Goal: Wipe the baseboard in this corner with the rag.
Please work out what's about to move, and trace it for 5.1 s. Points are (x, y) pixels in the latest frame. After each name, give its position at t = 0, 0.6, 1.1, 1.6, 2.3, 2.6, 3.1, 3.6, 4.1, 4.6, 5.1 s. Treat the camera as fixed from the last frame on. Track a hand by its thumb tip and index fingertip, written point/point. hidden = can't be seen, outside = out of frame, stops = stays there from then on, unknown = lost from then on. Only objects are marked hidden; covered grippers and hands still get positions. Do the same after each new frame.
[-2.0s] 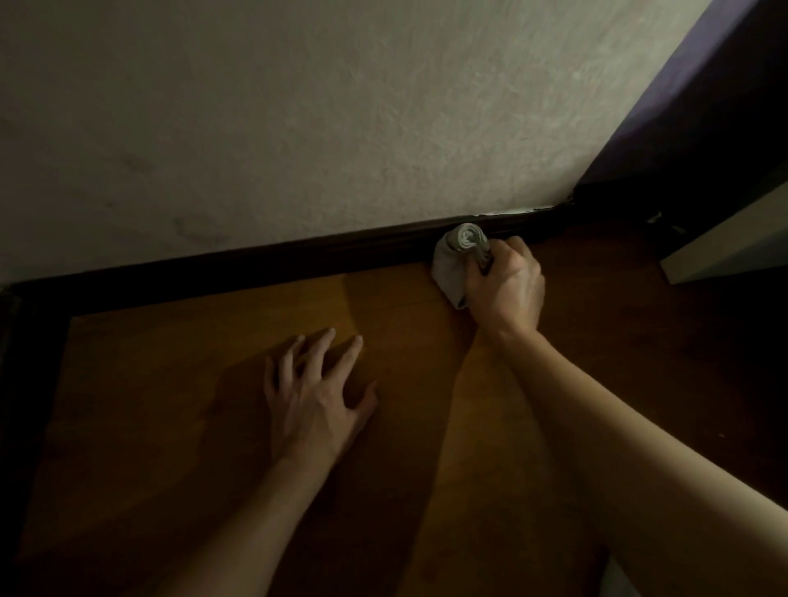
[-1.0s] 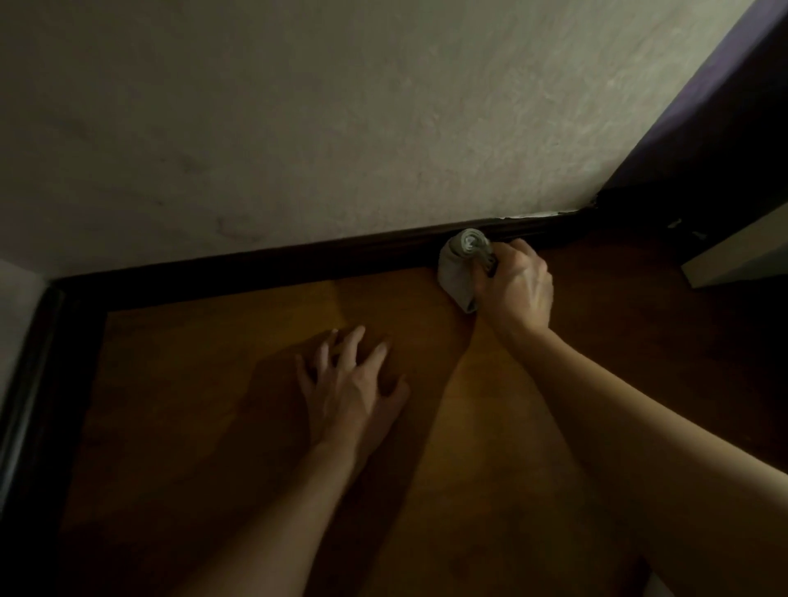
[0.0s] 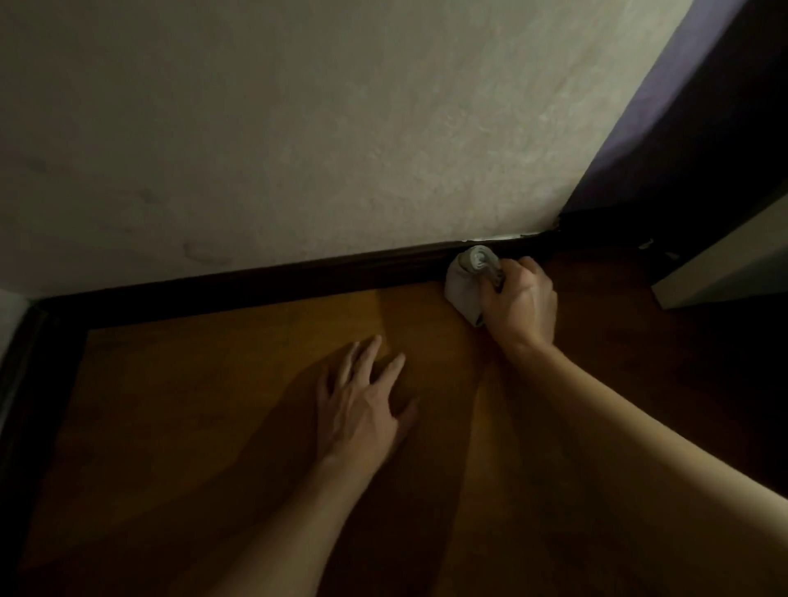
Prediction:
gray folded rag: (469, 282) (467, 283) (518, 276) (493, 280) (449, 285) (476, 281) (527, 274) (532, 273) (555, 269) (454, 279) (451, 284)
left hand: (423, 394)/(401, 345) (434, 391)/(407, 343) (431, 389)/(411, 338) (432, 390)/(411, 336) (427, 389)/(407, 352) (433, 387)/(411, 340) (459, 371)/(439, 320) (462, 372)/(440, 322) (462, 371)/(440, 322) (440, 382)/(412, 338) (419, 389)/(397, 349)
right hand: (486, 273)/(494, 279) (481, 272)/(490, 279) (536, 266)/(537, 276) (508, 269)/(515, 280) (465, 275)/(473, 287) (493, 272)/(500, 279) (547, 265)/(544, 274) (553, 264)/(552, 270) (575, 262)/(574, 270) (464, 268)/(476, 274) (463, 273)/(469, 282)

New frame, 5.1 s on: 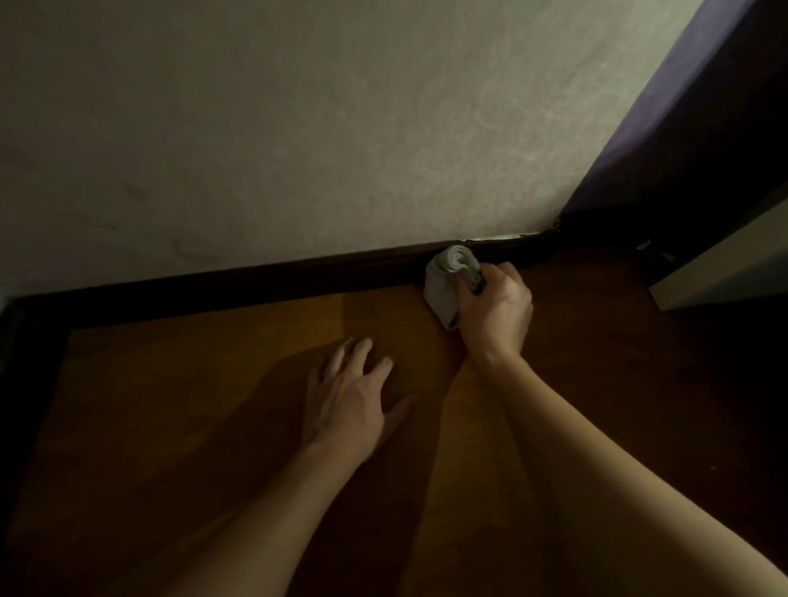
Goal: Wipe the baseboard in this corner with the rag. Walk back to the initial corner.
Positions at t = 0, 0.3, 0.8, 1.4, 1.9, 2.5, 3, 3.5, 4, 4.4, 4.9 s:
gray folded rag: (449, 284) (486, 279) (550, 268) (553, 271) (520, 276) (527, 277) hidden hidden hidden hidden hidden
left hand: (417, 391)/(394, 350) (429, 386)/(409, 336) (444, 381)/(418, 330) (444, 381)/(419, 329) (433, 384)/(415, 330) (395, 368)/(370, 317) unknown
right hand: (461, 273)/(468, 282) (499, 267)/(504, 277) (569, 258)/(571, 263) (577, 268)/(579, 272) (538, 263)/(539, 269) (534, 274)/(539, 276) unknown

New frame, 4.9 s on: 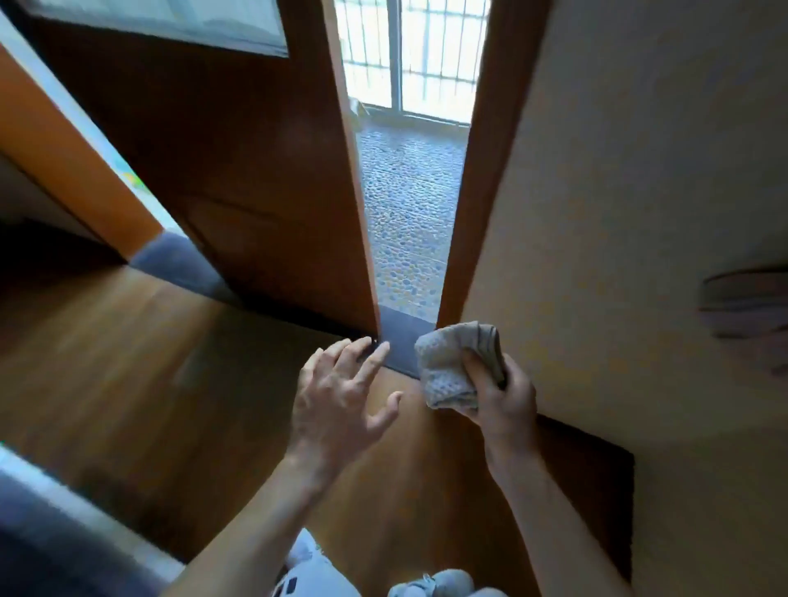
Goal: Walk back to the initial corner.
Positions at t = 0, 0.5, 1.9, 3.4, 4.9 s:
gray folded rag: (458, 364) (129, 355) outside outside outside
left hand: (395, 394)/(382, 349) (73, 410)/(59, 381) outside outside outside
right hand: (462, 349)/(464, 352) (126, 347)/(137, 351) outside outside outside

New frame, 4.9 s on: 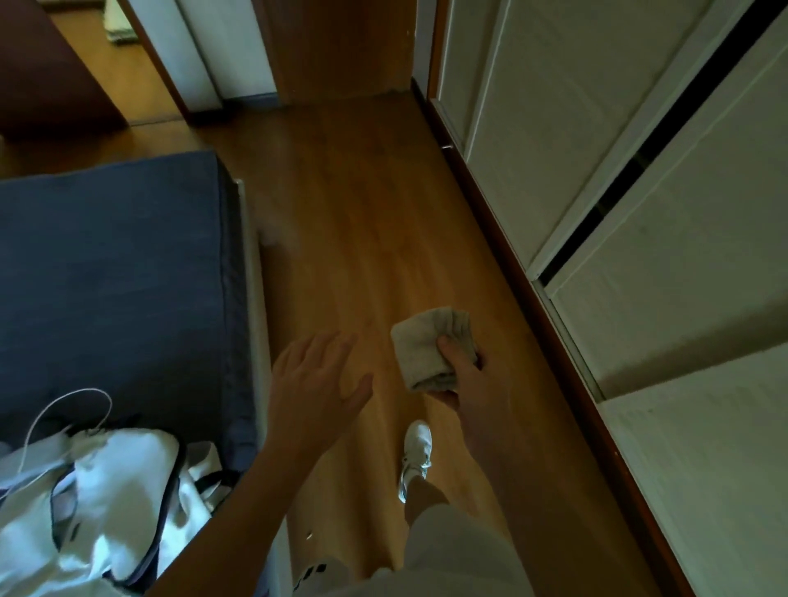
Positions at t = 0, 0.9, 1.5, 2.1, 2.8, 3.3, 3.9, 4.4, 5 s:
gray folded rag: (431, 348) (361, 109) (315, 38) outside outside outside outside outside outside
left hand: (367, 376)/(348, 341) (321, 145)/(308, 133) (284, 61)/(275, 53) outside outside outside outside outside outside
right hand: (438, 339)/(439, 333) (364, 101)/(365, 102) (316, 27)/(318, 36) outside outside outside outside outside outside

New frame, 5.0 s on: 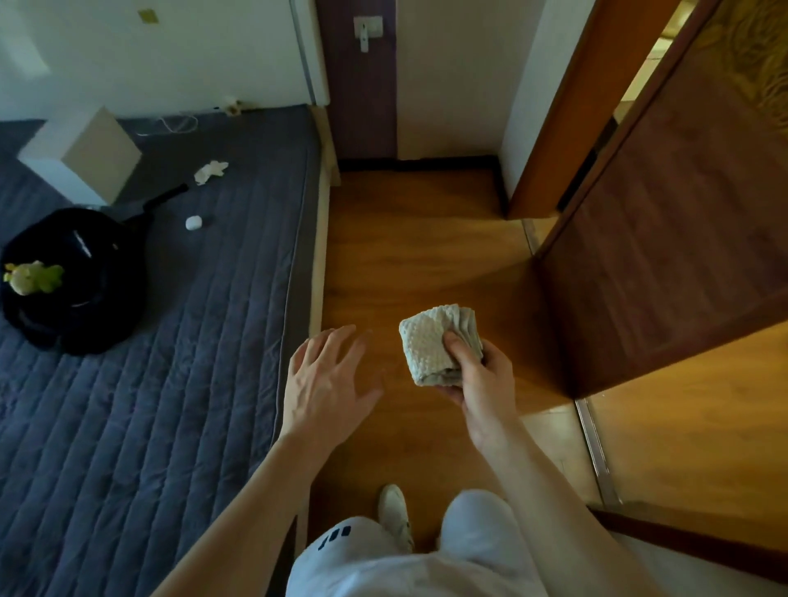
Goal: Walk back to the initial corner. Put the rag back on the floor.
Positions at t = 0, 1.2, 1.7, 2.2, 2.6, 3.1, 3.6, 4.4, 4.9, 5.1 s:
gray folded rag: (438, 345) (484, 79) (464, 17) (478, 8) (480, 33) (467, 136) (459, 184) (454, 192) (455, 193) (457, 184)
left hand: (380, 376)/(362, 335) (448, 94)/(434, 87) (432, 29)/(425, 21) (443, 11)/(436, 3) (451, 34)/(446, 23) (454, 135)/(454, 132) (450, 188)/(457, 180) (445, 191)/(441, 186) (451, 188)/(453, 185) (451, 187)/(451, 186)
right hand: (447, 336)/(445, 332) (490, 72)/(488, 77) (469, 8)/(469, 15) outside/(482, 9) (484, 26)/(484, 33) (468, 133)/(469, 135) (459, 179)/(458, 182) (463, 192)/(468, 188) stops

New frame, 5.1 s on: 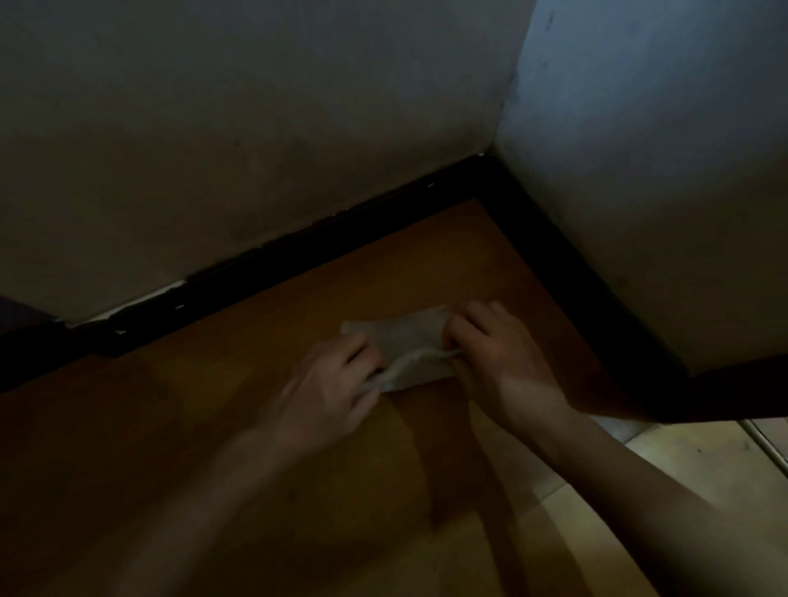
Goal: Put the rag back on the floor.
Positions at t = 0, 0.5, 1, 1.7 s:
gray folded rag: (404, 351) (409, 387) (438, 313) (468, 255)
left hand: (380, 381)/(380, 368) (392, 441)/(390, 385) (447, 369)/(430, 308) (456, 315)/(444, 277)
right hand: (452, 358)/(451, 342) (424, 407)/(422, 368) (473, 338)/(468, 299) (463, 332)/(470, 285)

